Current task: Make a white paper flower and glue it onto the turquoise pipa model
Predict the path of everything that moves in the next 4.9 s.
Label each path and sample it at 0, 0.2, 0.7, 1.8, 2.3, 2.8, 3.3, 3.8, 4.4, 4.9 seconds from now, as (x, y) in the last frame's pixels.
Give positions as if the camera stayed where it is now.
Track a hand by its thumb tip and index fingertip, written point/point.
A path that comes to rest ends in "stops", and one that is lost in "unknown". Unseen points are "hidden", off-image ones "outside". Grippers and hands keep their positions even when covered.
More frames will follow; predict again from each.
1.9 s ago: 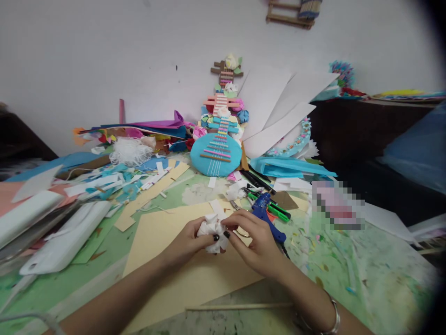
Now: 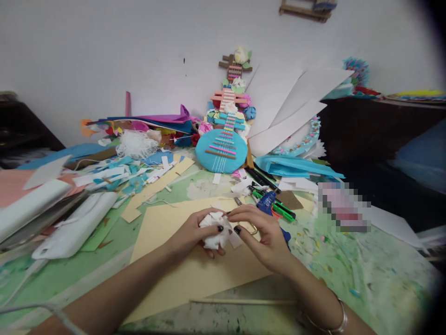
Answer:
white paper flower: (215, 232) (205, 216) (205, 214) (204, 214) (203, 215) (203, 216) (203, 216) (202, 215) (204, 217) (206, 217)
blue hot glue gun: (267, 205) (267, 205) (264, 208) (263, 216) (237, 223) (235, 223) (236, 224) (237, 224) (241, 227) (248, 223)
left hand: (223, 228)/(225, 215) (213, 213)/(215, 203) (211, 211)/(213, 201) (211, 213)/(212, 200) (214, 212)/(214, 202) (215, 213)/(215, 204) (214, 212)/(214, 204) (214, 212)/(212, 201) (211, 216)/(213, 201) (210, 213)/(214, 197)
right hand: (240, 227)/(229, 225) (232, 252)/(237, 257) (274, 224)/(286, 220) (259, 230)/(255, 221) (238, 238)/(243, 239) (238, 238)/(247, 241) (239, 241)/(247, 242) (241, 241)/(248, 241) (243, 240)/(246, 238) (248, 238)/(248, 233)

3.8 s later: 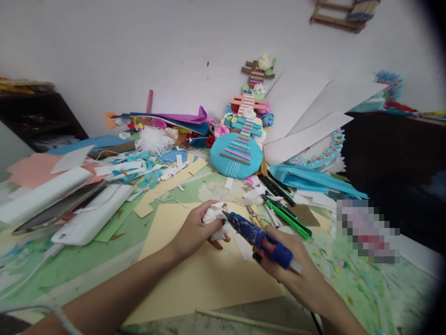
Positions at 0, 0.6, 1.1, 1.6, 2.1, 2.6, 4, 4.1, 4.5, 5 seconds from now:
white paper flower: (216, 221) (218, 223) (220, 223) (215, 218) (216, 218) (217, 220) (214, 215) (215, 214) (211, 210) (219, 222)
blue hot glue gun: (259, 239) (264, 243) (272, 240) (260, 243) (258, 239) (257, 239) (260, 238) (260, 239) (263, 227) (268, 225)
left hand: (229, 219)/(227, 207) (226, 224)/(228, 207) (225, 221)/(229, 204) (221, 215)/(224, 198) (220, 217)/(224, 199) (222, 219)/(227, 202) (218, 214)/(222, 198) (217, 213)/(221, 196) (213, 209)/(218, 195) (223, 219)/(227, 203)
right hand: (258, 256)/(265, 258) (260, 256)/(264, 254) (266, 254)/(267, 248) (258, 254)/(264, 254) (257, 249)/(264, 252) (255, 252)/(268, 255) (260, 251)/(268, 253) (262, 252)/(264, 249) (270, 242)/(274, 237) (274, 229)/(275, 215)

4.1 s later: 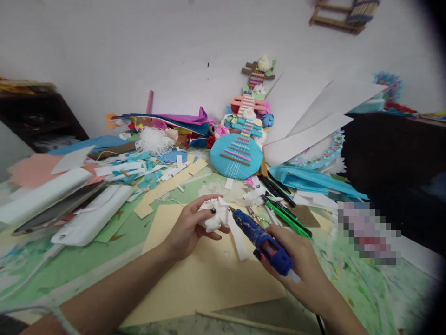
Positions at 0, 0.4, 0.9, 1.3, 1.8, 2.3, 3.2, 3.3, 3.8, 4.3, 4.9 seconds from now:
white paper flower: (215, 215) (211, 211) (219, 223) (224, 231) (225, 229) (226, 223) (221, 215) (220, 215) (220, 214) (220, 215) (223, 218)
blue hot glue gun: (261, 240) (263, 228) (268, 225) (280, 227) (280, 227) (280, 227) (274, 227) (275, 227) (275, 227) (276, 227) (279, 223)
left hand: (217, 214)/(221, 197) (213, 210)/(218, 195) (223, 220)/(227, 203) (231, 229)/(235, 212) (228, 228)/(234, 211) (229, 240)/(234, 206) (234, 235)/(225, 196) (235, 233)/(225, 197) (234, 233)/(223, 195) (235, 234)/(223, 195) (237, 234)/(227, 199)
right hand: (262, 253)/(265, 250) (270, 243)/(274, 238) (274, 230)/(276, 215) (244, 264)/(235, 224) (248, 261)/(242, 222) (255, 253)/(239, 246) (279, 243)/(286, 236) (279, 239)/(288, 236) (277, 241)/(288, 238) (275, 243)/(285, 238) (283, 237)/(288, 236)

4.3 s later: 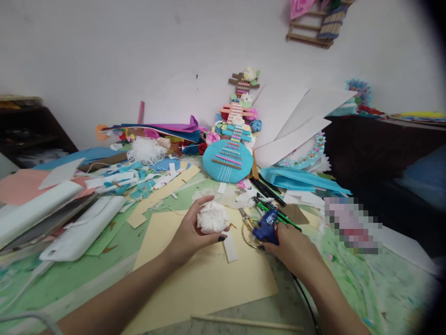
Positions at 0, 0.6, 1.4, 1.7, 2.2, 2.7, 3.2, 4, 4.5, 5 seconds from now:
blue hot glue gun: (267, 226) (270, 222) (245, 235) (245, 234) (243, 235) (244, 237) (243, 236) (263, 241) (286, 237) (263, 237)
left hand: (226, 235)/(214, 198) (228, 234)/(219, 202) (227, 238)/(221, 205) (229, 240)/(224, 205) (229, 243)/(224, 208) (230, 240)/(225, 207) (230, 243)/(226, 208) (225, 237)/(223, 205) (214, 240)/(221, 205) (217, 236)/(219, 203)
right hand: (267, 242)/(276, 236) (274, 235)/(278, 234) (249, 259)/(244, 263) (247, 254)/(246, 266) (245, 255)/(248, 264) (246, 258)/(254, 266) (246, 259)/(255, 266) (259, 260)/(259, 257) (271, 252)/(267, 247) (257, 250)/(256, 250)

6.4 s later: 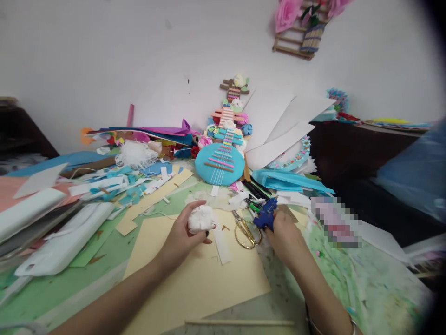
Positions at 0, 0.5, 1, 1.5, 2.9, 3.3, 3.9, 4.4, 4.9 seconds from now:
white paper flower: (202, 220) (210, 226) (218, 239) (218, 237) (195, 212) (167, 191) (161, 187) (129, 179) (184, 179)
turquoise pipa model: (221, 160) (221, 160) (221, 160) (221, 160) (218, 160) (220, 156) (226, 147) (213, 204) (212, 214)
left hand: (208, 232)/(206, 204) (211, 238)/(212, 203) (223, 265)/(222, 213) (218, 262)/(223, 215) (203, 226)/(200, 200) (169, 202)/(173, 179) (167, 198)/(163, 177) (139, 195)/(133, 165) (188, 200)/(190, 164)
right hand: (269, 227)/(271, 220) (248, 232)/(247, 213) (227, 247)/(221, 225) (228, 247)/(223, 225) (239, 158)/(242, 157) unknown

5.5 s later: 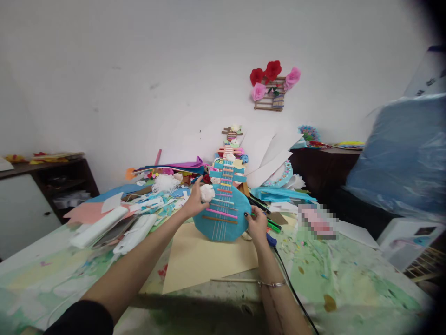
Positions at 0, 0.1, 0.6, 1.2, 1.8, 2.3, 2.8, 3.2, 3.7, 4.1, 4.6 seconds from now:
white paper flower: (207, 194) (207, 193) (206, 193) (205, 192) (198, 195) (199, 211) (220, 226) (223, 224) (222, 225) (222, 225) (220, 229)
turquoise pipa model: (223, 207) (223, 207) (222, 208) (220, 210) (212, 217) (202, 235) (200, 241) stops
left hand: (208, 203)/(207, 178) (209, 203)/(208, 178) (209, 201)/(210, 183) (209, 199)/(207, 186) (203, 203)/(201, 189) (204, 219)/(203, 204) (226, 236)/(226, 214) (218, 218)/(222, 214) (200, 200)/(197, 196) (187, 186)/(189, 181) (224, 220)/(226, 220)
right hand: (246, 214)/(245, 210) (246, 214)/(245, 210) (245, 214)/(244, 210) (243, 213)/(243, 209) (238, 219)/(237, 214) (228, 222)/(230, 221) (231, 216)/(218, 212) (231, 215)/(218, 216) (230, 217)/(215, 218) stops

